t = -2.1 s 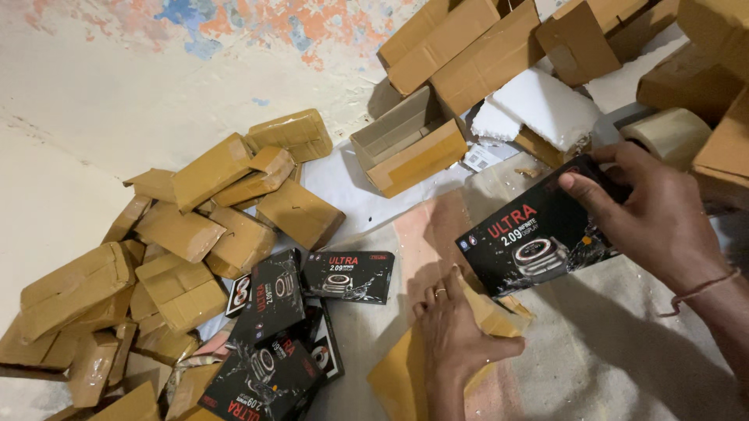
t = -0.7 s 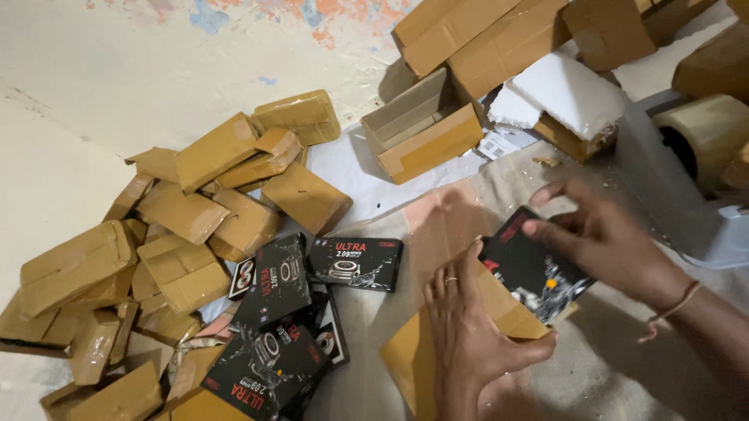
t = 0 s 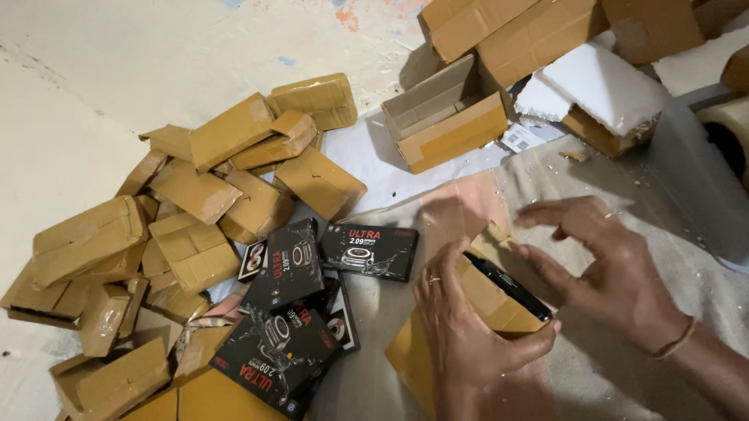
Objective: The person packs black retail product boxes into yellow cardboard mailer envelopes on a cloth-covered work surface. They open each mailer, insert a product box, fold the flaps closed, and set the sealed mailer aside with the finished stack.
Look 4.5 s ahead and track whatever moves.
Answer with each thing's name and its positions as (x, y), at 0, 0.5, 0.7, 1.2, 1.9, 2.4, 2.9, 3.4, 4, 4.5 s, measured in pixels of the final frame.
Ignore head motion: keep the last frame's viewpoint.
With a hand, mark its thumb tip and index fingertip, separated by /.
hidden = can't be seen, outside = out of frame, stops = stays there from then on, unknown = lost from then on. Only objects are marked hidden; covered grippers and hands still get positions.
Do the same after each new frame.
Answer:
yellow cardboard mailer: (466, 327) (468, 323) (466, 324) (452, 348) (472, 338) (520, 352) (526, 349) (520, 348) (508, 333) (493, 339)
left hand: (550, 322)/(459, 237) (545, 317)/(448, 241) (547, 315)/(449, 236) (539, 323)/(492, 263) (395, 307)/(393, 300) (404, 307)/(410, 307) (408, 306)/(417, 312) (445, 298)/(436, 296) (489, 300)/(457, 278) (532, 324)/(499, 276)
right hand: (527, 256)/(523, 222) (510, 271)/(501, 260) (503, 276)/(496, 268) (498, 295)/(501, 271) (510, 267)/(517, 277) (538, 240)/(550, 251) (540, 241)/(549, 248) (519, 260)/(526, 252) (501, 275)/(495, 241) (521, 301)/(505, 261)

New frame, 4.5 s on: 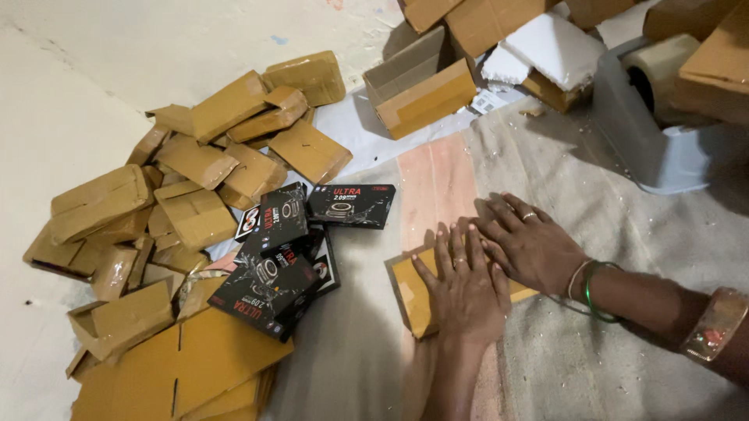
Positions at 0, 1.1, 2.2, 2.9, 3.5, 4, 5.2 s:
yellow cardboard mailer: (462, 281) (477, 282) (467, 276) (452, 294) (458, 254) (491, 239) (483, 238)
left hand: (495, 264)/(468, 225) (455, 253)/(408, 233) (441, 254)/(389, 240) (404, 272)/(378, 295) (366, 280)/(388, 264) (481, 256)/(417, 225) (492, 286)/(423, 237)
right hand: (488, 247)/(475, 213) (482, 238)/(468, 211) (492, 233)/(502, 191) (490, 248)/(501, 208) (515, 200)/(495, 201) (509, 205)/(498, 182) (487, 197)/(472, 181)

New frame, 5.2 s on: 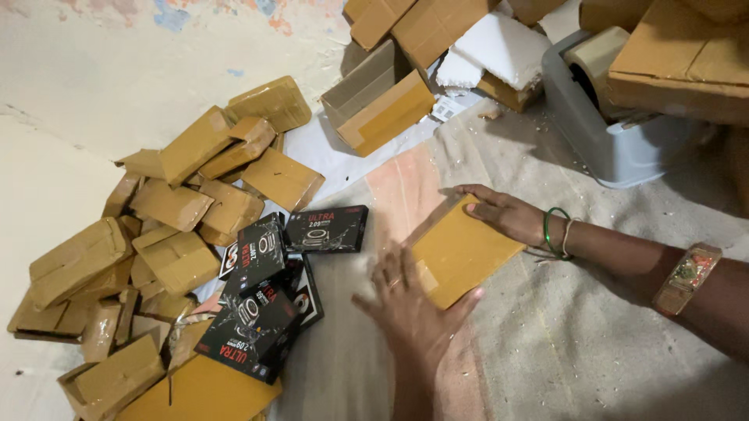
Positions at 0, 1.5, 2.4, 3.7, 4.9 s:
yellow cardboard mailer: (461, 248) (447, 269) (449, 272) (458, 264) (451, 268)
left hand: (476, 297)/(403, 254) (530, 272)/(462, 197) (381, 282)/(385, 274) (401, 282)/(402, 274) (387, 278)/(394, 273)
right hand: (458, 207)/(444, 191) (466, 229)/(449, 194) (461, 228)/(448, 187) (469, 219)/(478, 222) (461, 224)/(455, 204)

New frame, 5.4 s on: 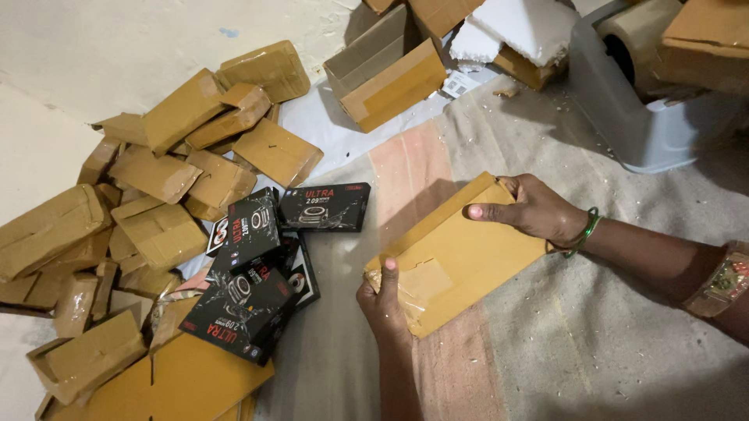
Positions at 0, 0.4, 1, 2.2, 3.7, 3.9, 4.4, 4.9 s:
yellow cardboard mailer: (456, 254) (438, 237) (411, 223) hidden hidden hidden hidden hidden
black ULTRA smartwatch box: (246, 283) (246, 283) (246, 283) (246, 283) (358, 224) (438, 234) (451, 234) (480, 197)
black ULTRA smartwatch box: (252, 227) (252, 227) (252, 227) (252, 227) (332, 193) stops
left hand: (388, 261)/(393, 257) (365, 273)/(371, 251) (462, 240)/(430, 219) (596, 50)/(586, 88) (380, 250)/(325, 232) (452, 254)/(409, 217) (421, 229)/(430, 234) (510, 222)/(472, 188)
right hand: (471, 211)/(465, 206) (465, 188)/(458, 194) (477, 166)/(455, 182) (490, 152)/(482, 169) (498, 198)/(498, 211) (500, 188)/(495, 204) (469, 262)/(472, 216) (510, 203)/(493, 209)

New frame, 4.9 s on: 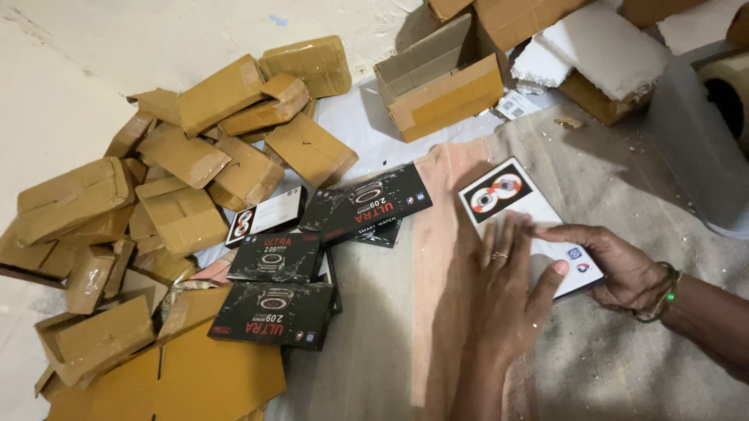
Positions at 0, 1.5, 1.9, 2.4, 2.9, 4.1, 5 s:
black ULTRA smartwatch box: (529, 229) (558, 347) (536, 315) (491, 277) (474, 237) (536, 231) (567, 153)
yellow cardboard mailer: (310, 151) (310, 151) (310, 151) (310, 151) (310, 151) (325, 141) (435, 268)
left hand: (561, 262)/(517, 218) (478, 259)/(493, 253) (473, 267)/(484, 259) (419, 246)/(432, 235) (437, 236)/(434, 226) (331, 136)/(329, 148) (475, 273)/(457, 259)
right hand: (554, 236)/(531, 239) (507, 315)/(478, 239) (513, 246)/(505, 220) (511, 280)/(483, 240) (525, 228)/(509, 231) (586, 206)/(594, 221) (656, 123)/(639, 126)

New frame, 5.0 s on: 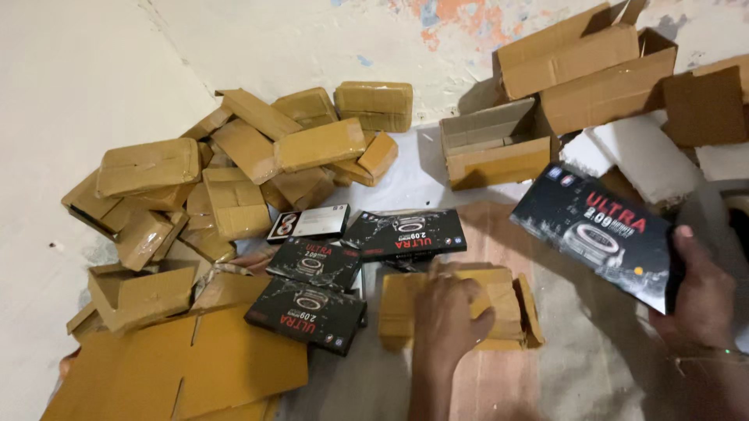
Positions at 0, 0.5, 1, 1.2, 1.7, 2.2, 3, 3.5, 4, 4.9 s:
black ULTRA smartwatch box: (599, 236) (577, 264) (573, 273) (596, 275) (608, 279) (617, 308) (607, 311) (584, 294) hidden hidden
yellow cardboard mailer: (459, 308) (458, 315) (452, 317) (452, 317) (447, 321) (449, 322) (449, 319) (481, 310) (498, 291) (482, 304)
left hand: (492, 322)/(477, 304) (525, 340)/(521, 312) (525, 379)/(518, 300) (526, 376)/(513, 303) (521, 381)/(495, 280) (514, 389)/(477, 277) (482, 375)/(472, 277) (520, 367)/(500, 263) (560, 334)/(478, 243) (567, 327)/(471, 254)
right hand: (683, 229)/(666, 228) (650, 251)/(630, 254) (635, 254)/(628, 263) (651, 245)/(646, 253) (653, 248)/(653, 259) (636, 272)/(651, 281) (628, 268)/(629, 277) (614, 273)/(607, 254) (576, 273)/(550, 263) (558, 296)/(535, 254)

